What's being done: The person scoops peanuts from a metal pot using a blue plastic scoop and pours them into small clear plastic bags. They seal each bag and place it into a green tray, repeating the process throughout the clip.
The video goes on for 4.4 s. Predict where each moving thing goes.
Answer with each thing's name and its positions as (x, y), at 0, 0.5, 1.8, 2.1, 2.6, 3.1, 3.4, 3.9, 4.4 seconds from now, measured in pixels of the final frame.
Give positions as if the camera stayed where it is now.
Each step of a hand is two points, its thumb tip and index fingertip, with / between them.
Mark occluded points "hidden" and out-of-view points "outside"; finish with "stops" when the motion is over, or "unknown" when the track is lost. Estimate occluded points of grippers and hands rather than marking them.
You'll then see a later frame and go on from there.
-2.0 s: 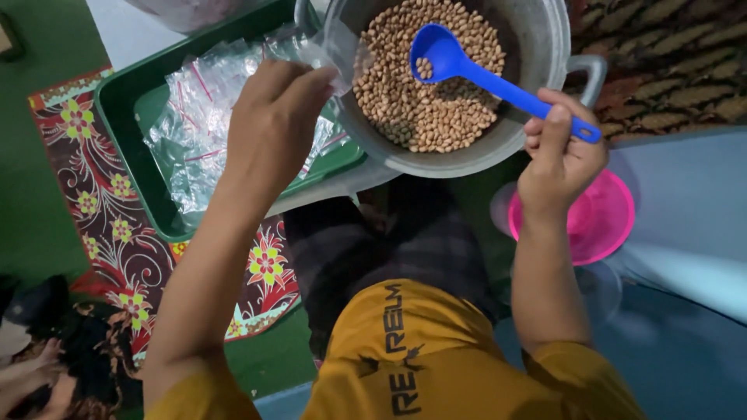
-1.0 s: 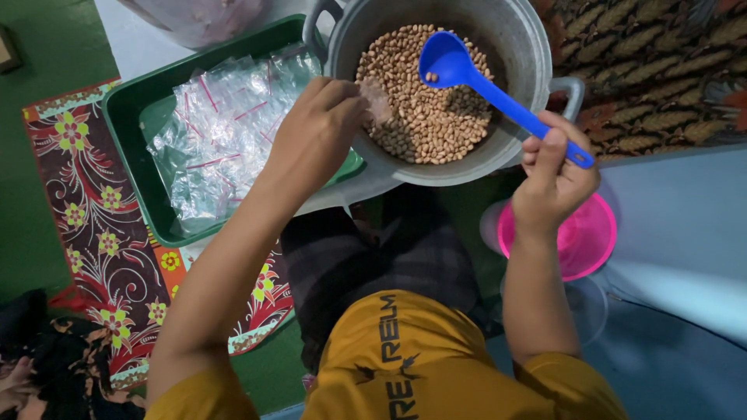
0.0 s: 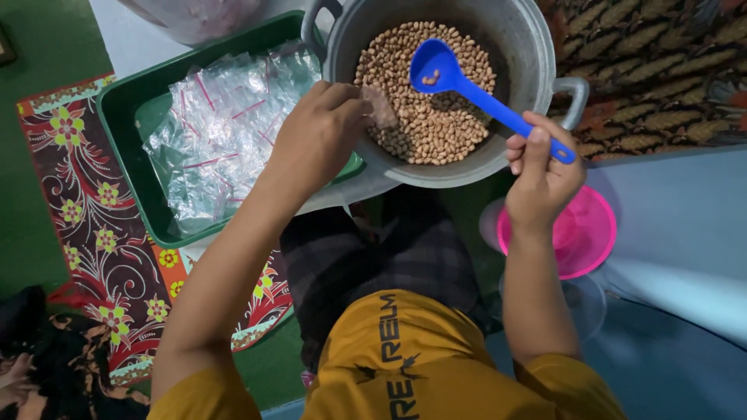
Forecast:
blue plastic scoop: (477, 96) (472, 94) (425, 122) stops
small clear zip bag: (377, 107) (379, 105) (409, 193) (407, 199) (195, 31) hidden hidden hidden hidden
small clear zip bag: hidden hidden hidden hidden hidden hidden hidden (317, 181) (357, 231)
left hand: (366, 117)/(366, 110) (365, 113)/(368, 101) (409, 205)/(407, 193) (402, 210)/(403, 213) (271, 67)/(267, 50) (266, 142)/(261, 123) (250, 140)/(252, 130) (306, 172)/(288, 174) (363, 240)/(350, 236)
right hand: (542, 129)/(529, 118) (551, 142)/(535, 127) (412, 204)/(415, 197) (406, 212)/(412, 207) (442, 190)/(452, 182) (439, 198)/(442, 199) (442, 199)/(446, 202) (367, 242)/(381, 194) (371, 234)/(372, 232)

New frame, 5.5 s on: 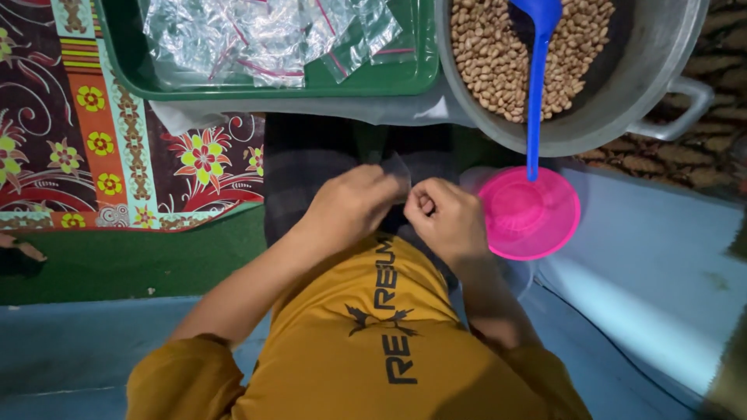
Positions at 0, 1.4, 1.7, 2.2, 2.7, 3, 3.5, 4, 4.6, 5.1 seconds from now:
blue plastic scoop: (537, 70) (588, 90) (583, 97) (614, 97) (625, 92) (611, 84) (565, 86) (575, 80) stops
small clear zip bag: (398, 178) (508, 94) (506, 93) (519, 76) (508, 55) (518, 36) (520, 32) (495, 225) (438, 237) hidden
left hand: (398, 198)/(399, 193) (491, 99)/(506, 89) (490, 101)/(501, 92) (504, 89)/(516, 77) (498, 62)/(514, 49) (506, 46)/(513, 6) (514, 51)/(509, 51) (464, 234)/(493, 229) (424, 229)/(427, 233) (367, 188)/(363, 158)
right hand: (414, 194)/(416, 198) (632, 146)/(625, 124) (630, 152)/(621, 132) (656, 170)/(646, 146) (691, 186)/(679, 159) (635, 209)/(637, 180) (541, 155)/(559, 130) (510, 242)/(507, 228) (443, 249)/(441, 247) unknown

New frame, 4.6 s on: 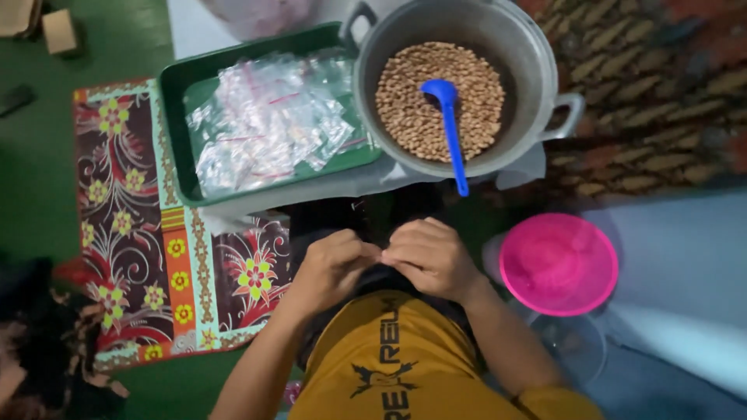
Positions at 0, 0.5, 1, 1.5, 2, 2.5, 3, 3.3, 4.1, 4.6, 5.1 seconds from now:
small clear zip bag: hidden hidden hidden hidden hidden hidden hidden hidden (285, 209) (308, 192) (302, 187)
left hand: (376, 252)/(379, 256) (361, 253)/(354, 231) (360, 232)/(367, 231) (367, 222)/(367, 222) (359, 236)/(360, 237) (304, 245)/(303, 245) (240, 176)/(256, 158) (254, 164)/(254, 159) (277, 214)/(278, 195) (293, 216)/(300, 204) (295, 215)/(297, 213)

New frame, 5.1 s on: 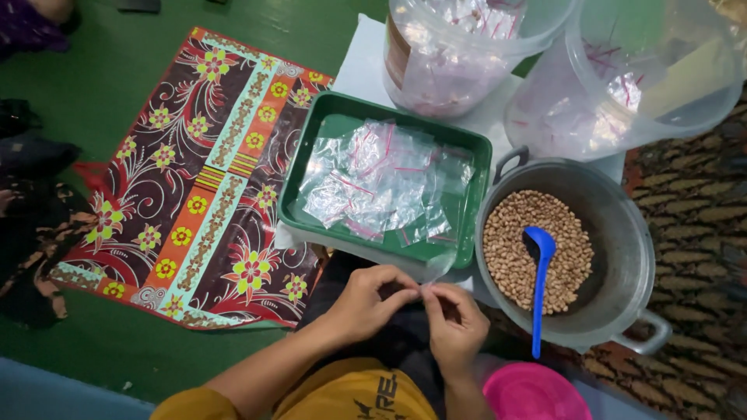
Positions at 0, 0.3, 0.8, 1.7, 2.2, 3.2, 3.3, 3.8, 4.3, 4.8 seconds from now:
blue plastic scoop: (540, 280) (540, 280) (540, 280) (550, 278) (583, 283) (598, 283) (599, 283) (600, 287) (557, 270) (557, 264)
small clear zip bag: (434, 271) (431, 286) (463, 248) (481, 243) (497, 239) (497, 240) (497, 240) (496, 239) (500, 228) (499, 232)
left hand: (415, 291)/(416, 289) (412, 313)/(424, 293) (449, 255)/(451, 247) (478, 255)/(474, 245) (492, 250)/(493, 238) (492, 253)/(487, 245) (491, 253)/(486, 244) (491, 252)/(485, 245) (489, 238)/(494, 220) (490, 242)/(488, 236)
right hand: (427, 289)/(428, 292) (438, 292)/(437, 294) (508, 342)/(548, 314) (575, 315)/(571, 302) (611, 337)/(607, 320) (615, 343)/(613, 326) (615, 343)/(613, 327) (625, 349)/(618, 332) (565, 365)/(565, 344) (557, 309)/(558, 294)

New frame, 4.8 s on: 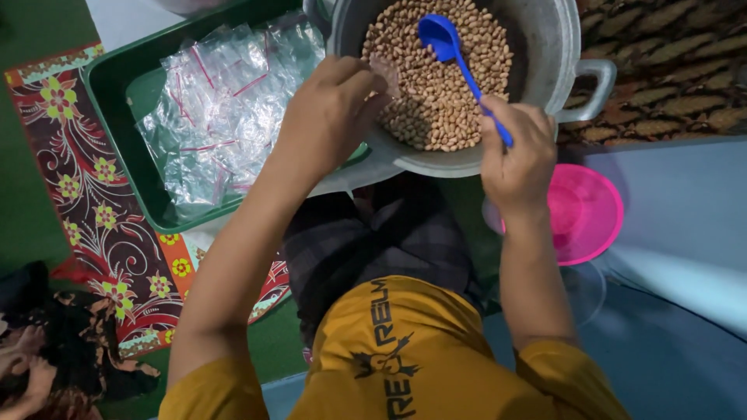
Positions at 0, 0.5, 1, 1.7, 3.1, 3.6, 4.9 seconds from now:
blue plastic scoop: (463, 70) (492, 52) (481, 59) (433, 93) (439, 63) stops
small clear zip bag: (384, 79) (380, 82) (377, 76) (365, 98) hidden hidden hidden
left hand: (383, 97)/(375, 93) (381, 100)/(367, 99) (367, 91)/(360, 77) (381, 116)/(367, 109) (352, 259)/(337, 219) (367, 268)/(363, 241) (227, 56)/(221, 59)
right hand: (489, 120)/(485, 101) (528, 112)/(524, 90) (556, 132)/(549, 111) (435, 170)/(442, 129) (647, 20)/(617, 15) outside (360, 198)/(363, 199)

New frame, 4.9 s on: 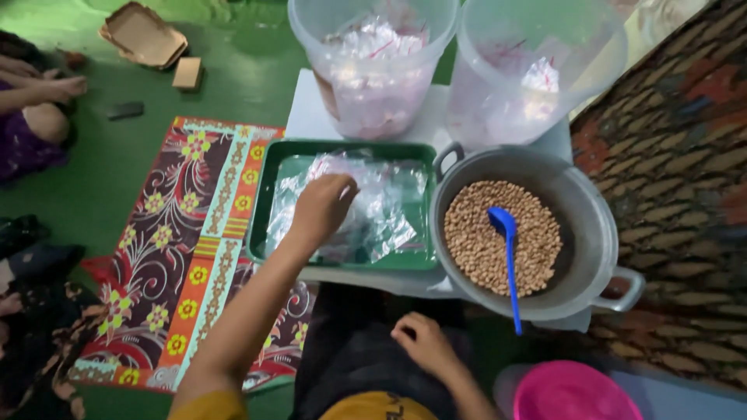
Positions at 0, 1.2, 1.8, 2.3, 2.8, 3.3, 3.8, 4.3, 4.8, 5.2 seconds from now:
blue plastic scoop: (511, 257) (511, 257) (511, 257) (511, 257) (511, 257) (518, 229) (528, 242) (559, 248) (553, 248) (522, 245)
small clear zip bag: hidden (388, 337) (386, 347) (376, 348) (401, 273) (444, 216) (451, 216) (472, 221) stops
left hand: (355, 194)/(350, 195) (378, 343)/(384, 331) (372, 357)/(382, 356) (372, 361)/(381, 357) (388, 276)/(393, 268) (443, 223)/(445, 220) (451, 228)/(451, 219) (470, 228)/(471, 223) (472, 231)/(471, 208) (471, 230)/(467, 209)
right hand: (394, 332)/(396, 335) (389, 362)/(395, 356) (392, 359)/(394, 360) (396, 395)/(415, 397) (505, 334)/(548, 319) (512, 262)/(521, 243) (556, 274)/(549, 258) (593, 301)/(588, 281) (589, 312)/(587, 289) (540, 320)/(541, 297)

